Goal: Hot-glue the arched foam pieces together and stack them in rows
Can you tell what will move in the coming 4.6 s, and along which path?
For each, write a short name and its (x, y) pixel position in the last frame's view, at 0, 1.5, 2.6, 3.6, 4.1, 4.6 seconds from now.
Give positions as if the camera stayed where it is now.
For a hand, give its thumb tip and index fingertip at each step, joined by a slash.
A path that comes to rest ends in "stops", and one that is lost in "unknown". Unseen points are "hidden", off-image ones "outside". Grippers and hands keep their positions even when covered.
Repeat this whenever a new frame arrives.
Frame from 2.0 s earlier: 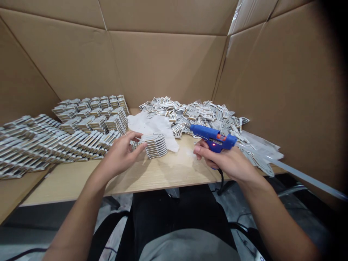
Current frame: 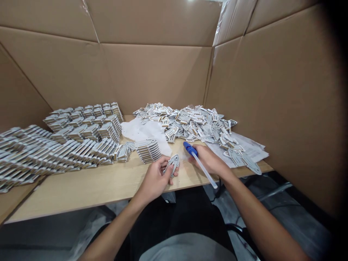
grey arched foam piece: (173, 165) (161, 156) (152, 152) (149, 150) stops
short stack of glued arched foam pieces: (148, 151) (144, 148) (134, 146) (131, 146) (128, 146) (126, 147)
left hand: (180, 163)/(175, 164) (161, 158)/(161, 160) (152, 154)/(151, 158) (149, 152)/(149, 155) (147, 149)/(147, 153) (147, 147)/(147, 151)

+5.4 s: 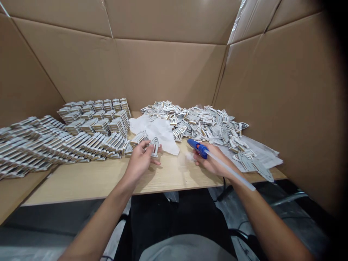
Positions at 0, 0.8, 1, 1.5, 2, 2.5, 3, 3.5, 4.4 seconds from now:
blue hot glue gun: (198, 148) (198, 148) (198, 149) (199, 148) (193, 150) stops
grey arched foam piece: (154, 146) (156, 148) (156, 148) (168, 157) (173, 158) (171, 158) stops
left hand: (155, 144)/(155, 143) (155, 145)/(155, 141) (155, 145)/(155, 140) (171, 154)/(170, 155) (187, 162)/(178, 157) (185, 162)/(176, 158) stops
right hand: (195, 157)/(195, 155) (195, 158)/(196, 156) (195, 158)/(196, 156) (195, 156)/(196, 156) (184, 157)/(184, 156) (186, 156)/(187, 154) (185, 159)/(187, 157) (183, 161)/(187, 160) (186, 158)/(187, 156)

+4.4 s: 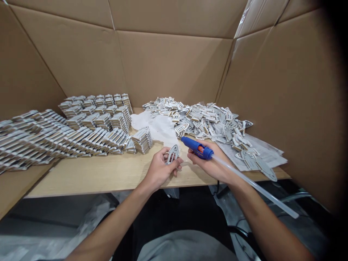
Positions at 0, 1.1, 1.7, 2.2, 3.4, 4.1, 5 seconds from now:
blue hot glue gun: (198, 148) (198, 148) (200, 147) (191, 151) (192, 153) (192, 155) (213, 138)
left hand: (186, 158)/(177, 156) (187, 158)/(178, 155) (187, 162)/(183, 156) (189, 164)/(186, 160) (176, 152)/(174, 150) (180, 151)/(171, 150) (179, 149)/(172, 151)
right hand: (189, 155)/(190, 153) (189, 155)/(189, 152) (190, 151)/(192, 151) (184, 158)/(187, 156) (182, 160)/(193, 164) (181, 161)/(193, 165) (200, 138)/(205, 150)

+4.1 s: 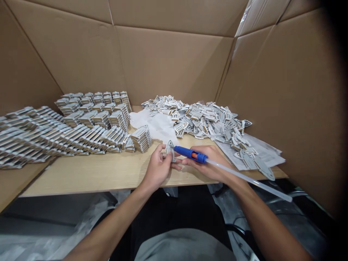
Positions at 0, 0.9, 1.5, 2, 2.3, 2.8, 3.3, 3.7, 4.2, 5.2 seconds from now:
blue hot glue gun: (191, 154) (212, 137) (201, 150) (196, 152) (196, 152) (196, 152) (194, 153) (193, 155) (198, 146) (207, 141)
grey arched foam piece: (170, 151) (169, 149) (172, 157) (172, 158) (172, 158) (172, 159) (172, 157) (172, 156) (174, 152) (173, 144)
left hand: (178, 150)/(170, 150) (178, 148)/(170, 150) (174, 150)/(172, 154) (175, 150)/(172, 155) (175, 150)/(172, 155) (173, 150)/(172, 155) (174, 149)/(172, 154) (174, 149)/(173, 153) (177, 149)/(176, 152) (167, 150)/(166, 143)
right hand: (180, 160)/(192, 165) (199, 137)/(204, 149) (190, 155)/(196, 160) (185, 158)/(194, 162) (185, 158)/(193, 161) (185, 158)/(194, 164) (184, 159)/(193, 164) (180, 163)/(194, 166) (187, 149)/(193, 153) unknown

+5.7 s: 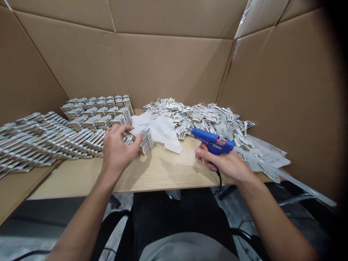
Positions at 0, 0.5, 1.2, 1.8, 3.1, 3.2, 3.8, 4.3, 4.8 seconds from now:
left hand: (141, 134)/(135, 131) (142, 134)/(136, 133) (146, 138)/(135, 130) (144, 136)/(136, 131) (146, 144)/(135, 131) stops
right hand: (195, 148)/(203, 155) (194, 149)/(202, 156) (194, 149)/(202, 156) (194, 150)/(201, 157) (193, 151)/(201, 158) (193, 152)/(201, 158) (192, 152)/(200, 158) (192, 152)/(199, 159) (192, 153)/(198, 161)

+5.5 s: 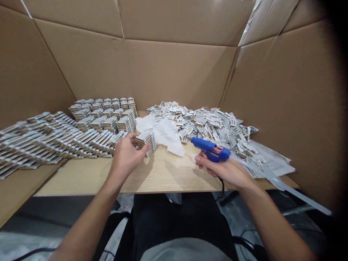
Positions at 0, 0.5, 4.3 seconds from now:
blue hot glue gun: (211, 149) (211, 150) (198, 154)

